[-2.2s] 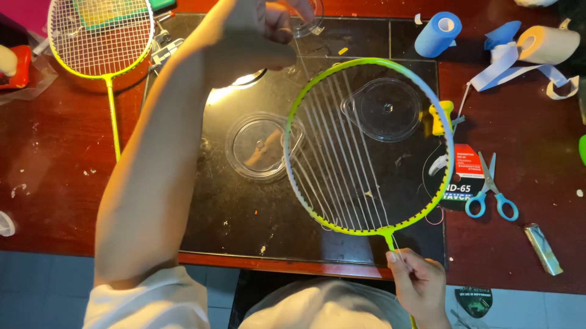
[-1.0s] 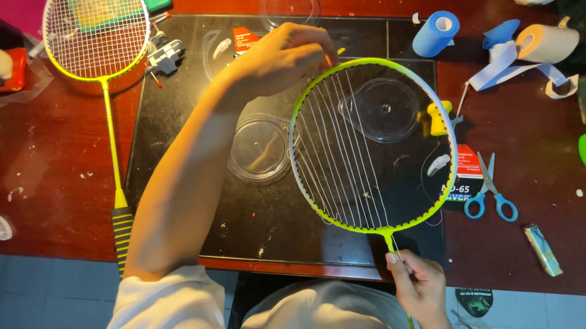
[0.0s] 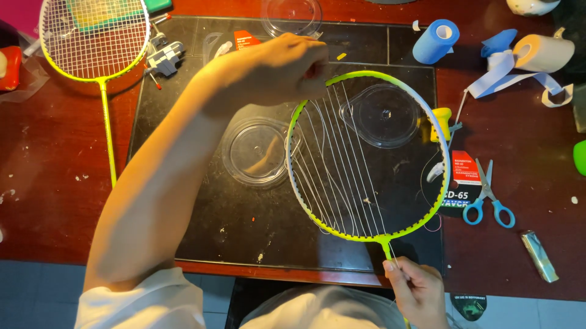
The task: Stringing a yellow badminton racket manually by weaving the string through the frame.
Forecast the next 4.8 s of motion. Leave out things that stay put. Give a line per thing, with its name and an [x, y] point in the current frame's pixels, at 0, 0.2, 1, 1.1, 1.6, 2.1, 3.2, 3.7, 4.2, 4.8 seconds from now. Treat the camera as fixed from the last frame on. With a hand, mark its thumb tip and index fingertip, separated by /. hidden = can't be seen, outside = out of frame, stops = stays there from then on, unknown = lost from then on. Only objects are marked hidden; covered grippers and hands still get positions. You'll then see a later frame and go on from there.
left hand: [318, 87]/[311, 75] [324, 83]/[318, 66] [332, 76]/[331, 69] [330, 71]/[320, 68] [314, 23]/[318, 54] [257, 25]/[253, 27] [328, 75]/[328, 66] [324, 34]/[326, 43] [343, 77]/[344, 66] [349, 65]/[343, 58]

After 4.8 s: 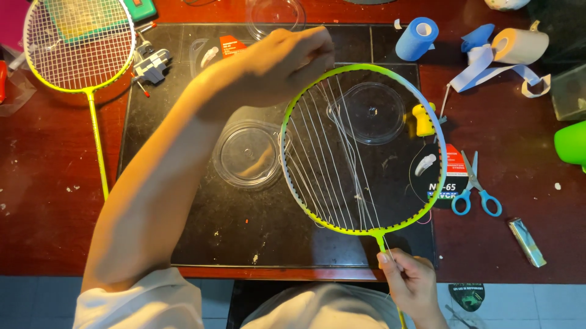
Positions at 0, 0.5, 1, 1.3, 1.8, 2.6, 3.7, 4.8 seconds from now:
partly strung yellow and white badminton racket: [363, 154] [361, 154] [360, 153] [366, 153] [348, 135] [331, 134] [344, 140] [343, 142]
white racket string: [331, 154] [329, 151] [327, 152] [334, 152] [319, 139] [307, 142] [320, 156] [315, 152]
left hand: [328, 66]/[323, 60] [304, 16]/[303, 26] [332, 32]/[316, 36] [278, 70]/[286, 70] [274, 104]/[287, 113] [257, 103]/[271, 114] [270, 111]/[282, 118] [275, 156]/[271, 142]
right hand: [384, 255]/[381, 261] [383, 252]/[383, 262] [382, 256]/[380, 261] [386, 259]/[384, 268] [397, 271]/[390, 260] [379, 247]/[378, 222] [381, 240]/[376, 239] [380, 240]/[374, 238]

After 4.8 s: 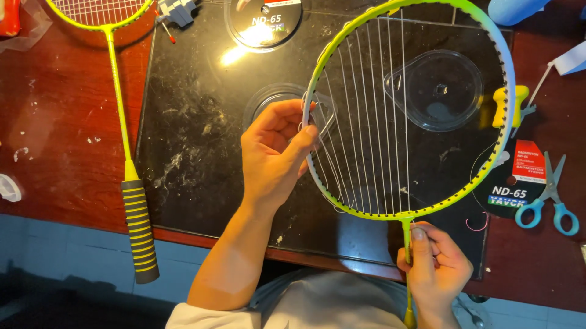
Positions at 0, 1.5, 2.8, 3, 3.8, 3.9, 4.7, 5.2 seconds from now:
partly strung yellow and white badminton racket: [408, 113] [414, 116] [417, 116] [416, 117] [426, 113] [427, 113] [439, 112] [437, 112]
left hand: [313, 130]/[310, 108] [336, 210]/[334, 210] [343, 223]/[335, 217] [340, 233]/[330, 228] [325, 206]/[330, 197] [325, 203]/[328, 192] [326, 185]/[329, 178] [327, 184]/[330, 178]

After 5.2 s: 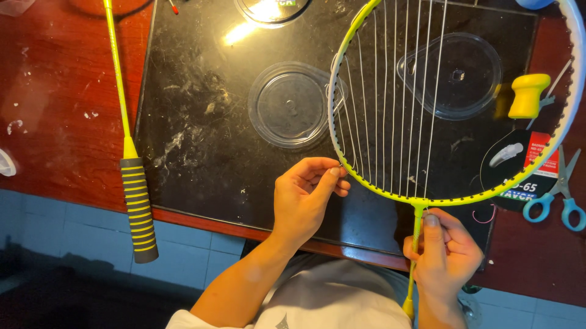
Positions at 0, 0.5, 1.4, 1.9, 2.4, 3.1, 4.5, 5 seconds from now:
partly strung yellow and white badminton racket: [455, 97] [454, 97] [440, 99] [441, 100] [443, 100] [436, 99] [433, 98] [438, 98]
left hand: [336, 171]/[339, 164] [337, 171]/[337, 159] [347, 174]/[348, 163] [339, 171]/[338, 160] [333, 199]/[343, 186] [337, 208]/[349, 198] [342, 200]/[347, 192] [341, 192]/[339, 186]

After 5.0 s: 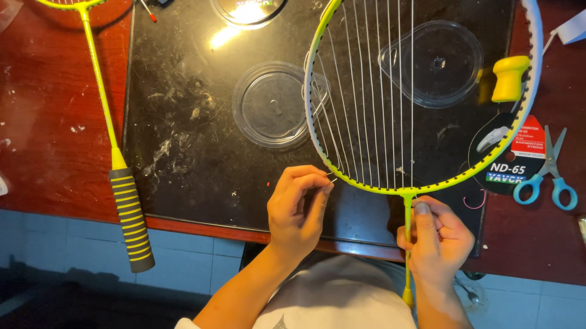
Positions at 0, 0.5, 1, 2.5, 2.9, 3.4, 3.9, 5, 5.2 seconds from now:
partly strung yellow and white badminton racket: [421, 87] [426, 86] [426, 85] [442, 86] [441, 86] [439, 87] [421, 87] [408, 85] [409, 85]
white racket string: [365, 97] [367, 96] [366, 96] [379, 103] [379, 103] [377, 102] [369, 101] [359, 98] [358, 97]
left hand: [328, 188]/[324, 182] [331, 184]/[328, 179] [331, 184]/[326, 181] [337, 187]/[338, 182] [340, 186]/[339, 181] [345, 190]/[341, 183] [341, 189]/[336, 171] [333, 191]/[337, 168] [330, 187]/[333, 176]

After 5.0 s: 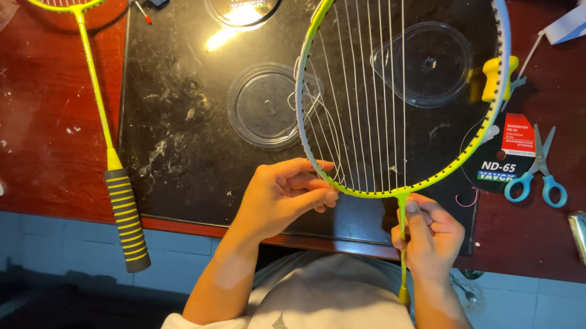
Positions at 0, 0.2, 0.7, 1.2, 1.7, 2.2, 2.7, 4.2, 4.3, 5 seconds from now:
partly strung yellow and white badminton racket: [403, 88] [404, 88] [403, 90] [404, 89] [396, 89] [398, 87] [397, 86] [406, 87] [407, 86] [416, 90]
left hand: [329, 191]/[332, 169] [326, 188]/[329, 177] [328, 192]/[329, 189] [337, 187]/[336, 176] [338, 181]/[334, 176] [337, 190]/[327, 185] [344, 185]/[328, 187] [323, 185]/[320, 179] [322, 183]/[322, 177] [326, 204]/[329, 199]

